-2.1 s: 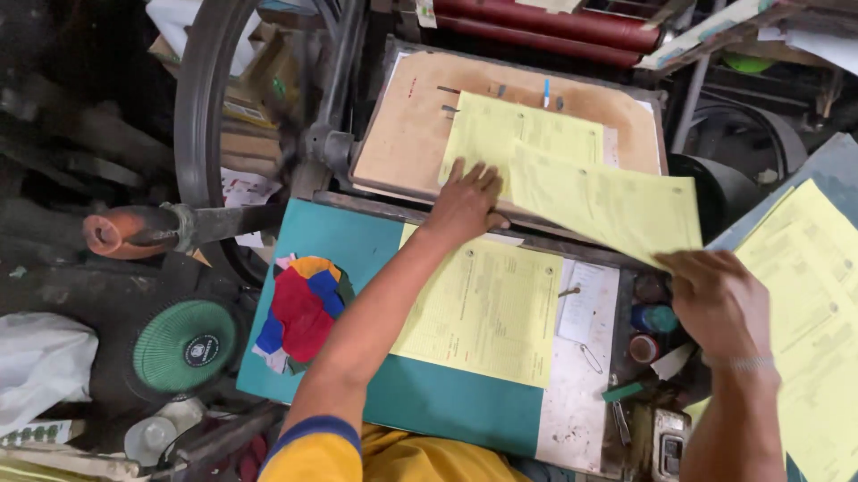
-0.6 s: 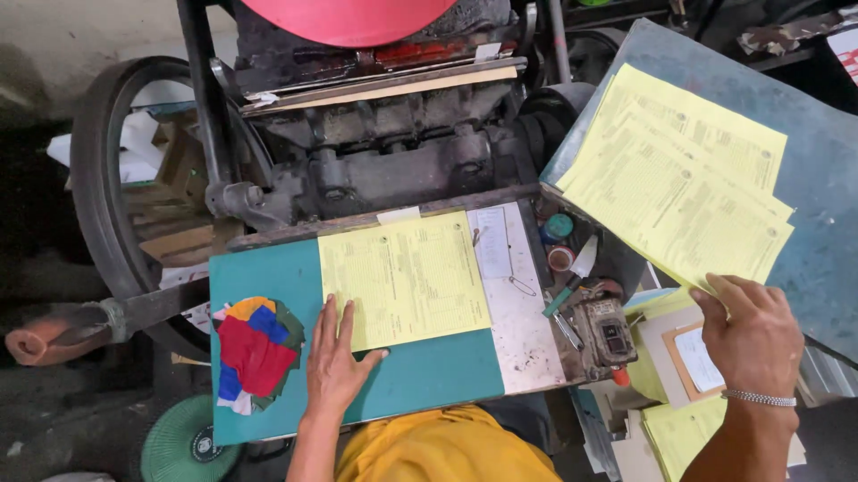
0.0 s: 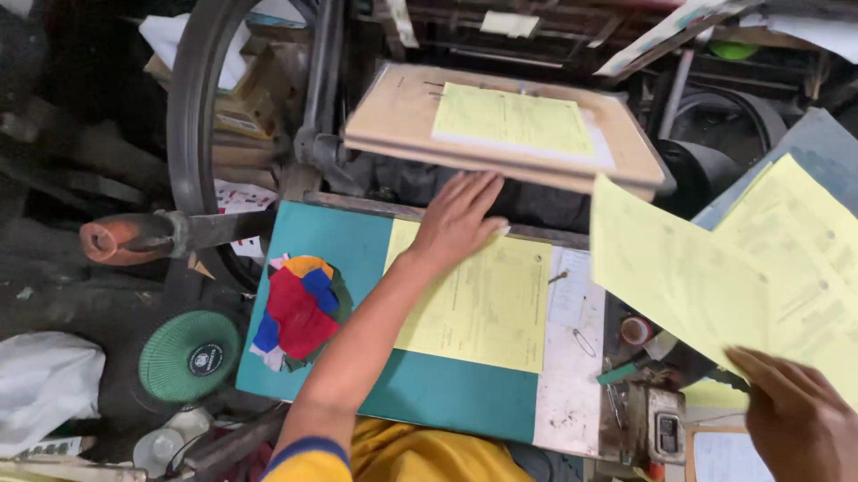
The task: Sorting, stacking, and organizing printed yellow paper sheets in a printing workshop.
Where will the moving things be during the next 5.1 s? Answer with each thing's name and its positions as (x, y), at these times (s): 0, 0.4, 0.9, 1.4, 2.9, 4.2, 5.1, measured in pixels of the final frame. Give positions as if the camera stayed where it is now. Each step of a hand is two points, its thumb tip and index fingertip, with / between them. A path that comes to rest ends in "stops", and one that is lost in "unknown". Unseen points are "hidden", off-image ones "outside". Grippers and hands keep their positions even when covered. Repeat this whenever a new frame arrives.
yellow printed sheet: (512, 119) (462, 196) (432, 287) (440, 299) (440, 299) hidden hidden
yellow printed sheet: (686, 278) (533, 158) (502, 136) hidden (449, 226) (453, 284) (453, 284)
yellow printed sheet: (802, 254) (802, 254) (802, 254) (781, 302) (518, 131) hidden (464, 183)
yellow printed sheet: hidden hidden hidden hidden hidden (801, 315) (511, 132)
left hand: (501, 222)/(495, 180) (428, 223)/(433, 209) (397, 349)/(390, 309) (417, 352)/(402, 292) (390, 255)/(397, 238) (420, 344)/(407, 279) (423, 208)/(433, 188)
right hand: (752, 369)/(730, 357) (604, 190)/(589, 187) (550, 177)/(533, 147) (767, 410)/(808, 395) (589, 155)/(573, 153) (795, 423)/(792, 409) (591, 178)/(578, 175)

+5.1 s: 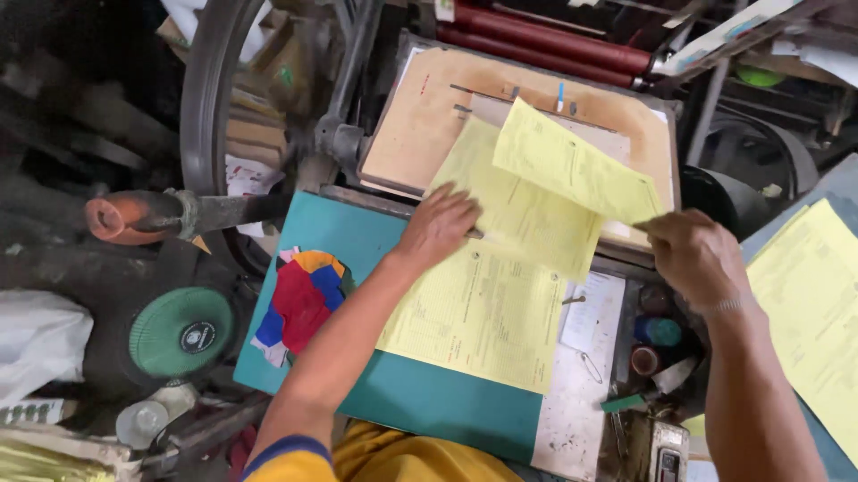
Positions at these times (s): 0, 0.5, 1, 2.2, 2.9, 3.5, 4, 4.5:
yellow printed sheet: (512, 208) (488, 313) (496, 312) (496, 312) hidden hidden hidden hidden
yellow printed sheet: (579, 167) (558, 158) hidden (544, 153) (477, 302) (488, 301) stops
yellow printed sheet: (812, 315) (812, 315) (834, 358) (662, 257) (544, 141) hidden hidden (544, 148)
yellow printed sheet: hidden hidden hidden (805, 332) (805, 332) (799, 377) (812, 411) (648, 257)
left hand: (463, 226)/(477, 208) (414, 356)/(425, 323) (437, 359)/(435, 307) (525, 227)/(517, 167) (415, 349)/(421, 316) (431, 348)/(437, 299) (431, 353)/(428, 285) (524, 224)/(518, 159)
right hand: (656, 231)/(641, 224) (632, 208)/(641, 174) (809, 323)/outside (740, 343)/(725, 327) (598, 196)/(589, 165) outside/(836, 475) outside (708, 344)/(695, 330)

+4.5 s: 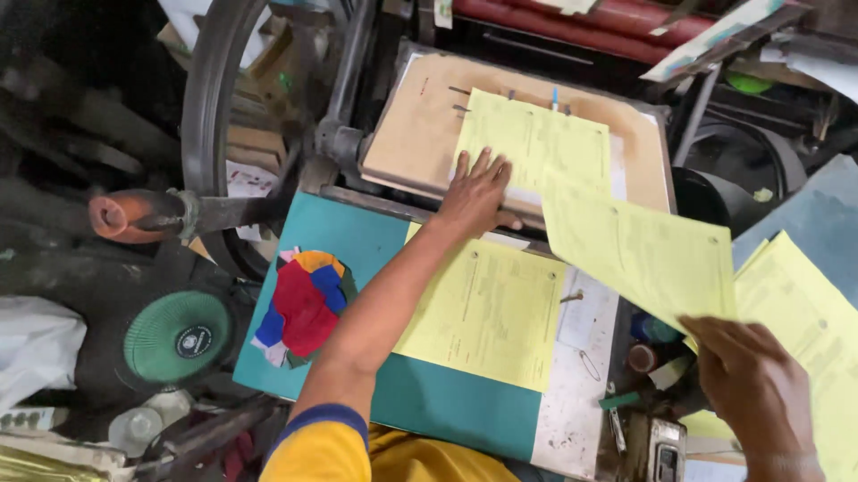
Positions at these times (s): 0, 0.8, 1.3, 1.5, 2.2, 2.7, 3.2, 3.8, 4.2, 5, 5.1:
yellow printed sheet: (534, 150) (479, 297) (479, 297) (479, 297) (479, 297) (479, 297) hidden hidden hidden hidden hidden
yellow printed sheet: (641, 252) (525, 139) (530, 136) (533, 135) (541, 130) (483, 223) (470, 297) stops
yellow printed sheet: (804, 308) (804, 308) (804, 349) (807, 363) (658, 295) (535, 144) (519, 138) hidden hidden (490, 164) (481, 220)
yellow printed sheet: hidden hidden hidden hidden (771, 310) (771, 310) (771, 310) (779, 347) (782, 370) (591, 198) (564, 172)
left hand: (518, 225)/(509, 161) (419, 360)/(398, 298) (433, 354)/(432, 298) (429, 342)/(429, 292) (518, 237)/(520, 189) (423, 250)/(437, 235) (415, 359)/(395, 292) (424, 346)/(419, 292) (436, 337)/(425, 284) (464, 211)/(473, 190) (422, 242)/(435, 228)
right hand: (705, 335)/(691, 322) (568, 202)/(564, 170) (777, 447)/(843, 432) (814, 462)/(829, 452) (728, 402)/(712, 384) (608, 192)/(599, 185) (573, 242)/(570, 203) (816, 454)/(830, 446) outside/(808, 481) (660, 246)/(642, 241) (629, 211)/(615, 206)

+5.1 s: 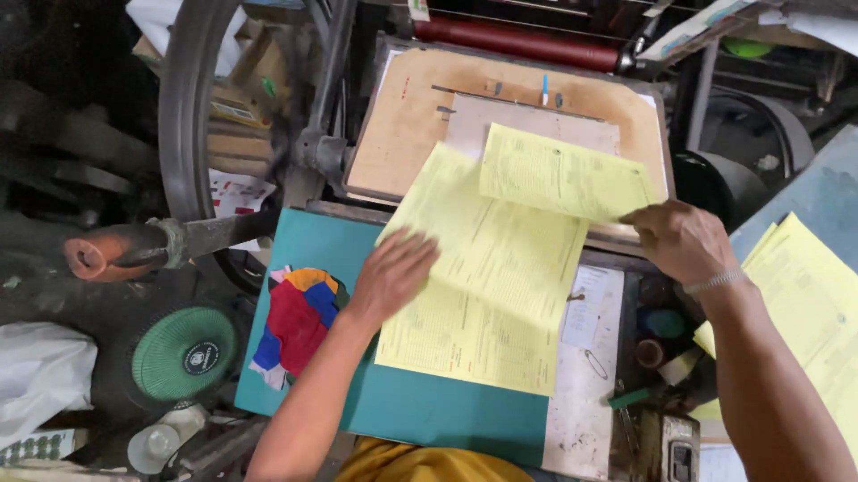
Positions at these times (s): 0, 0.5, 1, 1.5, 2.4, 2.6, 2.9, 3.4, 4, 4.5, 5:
yellow printed sheet: (485, 241) (474, 318) (474, 318) (474, 318) (474, 318) hidden hidden hidden hidden hidden hidden
yellow printed sheet: (568, 177) (521, 135) hidden hidden (487, 228) (450, 291) (477, 307) (477, 307) (477, 307) (477, 307) hidden
yellow printed sheet: (802, 315) (802, 315) (850, 375) (851, 399) (537, 148) (519, 126) (519, 144) hidden hidden (511, 138) (443, 297)
yellow printed sheet: hidden hidden hidden hidden (776, 299) (776, 299) (776, 299) (816, 328) (806, 328) (616, 196) (517, 126)
left hand: (424, 266)/(437, 251) (425, 384)/(395, 319) (440, 376)/(432, 322) (442, 364)/(426, 305) (425, 264)/(431, 245) (386, 346)/(403, 320) (421, 377)/(403, 315) (428, 366)/(421, 309) (459, 336)/(450, 301) (497, 218)/(492, 164) (391, 357)/(406, 336)
right hand: (642, 222)/(626, 216) (580, 191)/(573, 156) (812, 451)/(833, 443) outside (614, 196)/(603, 190) (586, 169)/(580, 160) (566, 252)/(562, 214) (823, 452)/(841, 439) (810, 424)/(802, 409) (690, 273)/(677, 258) (582, 170)/(572, 156)

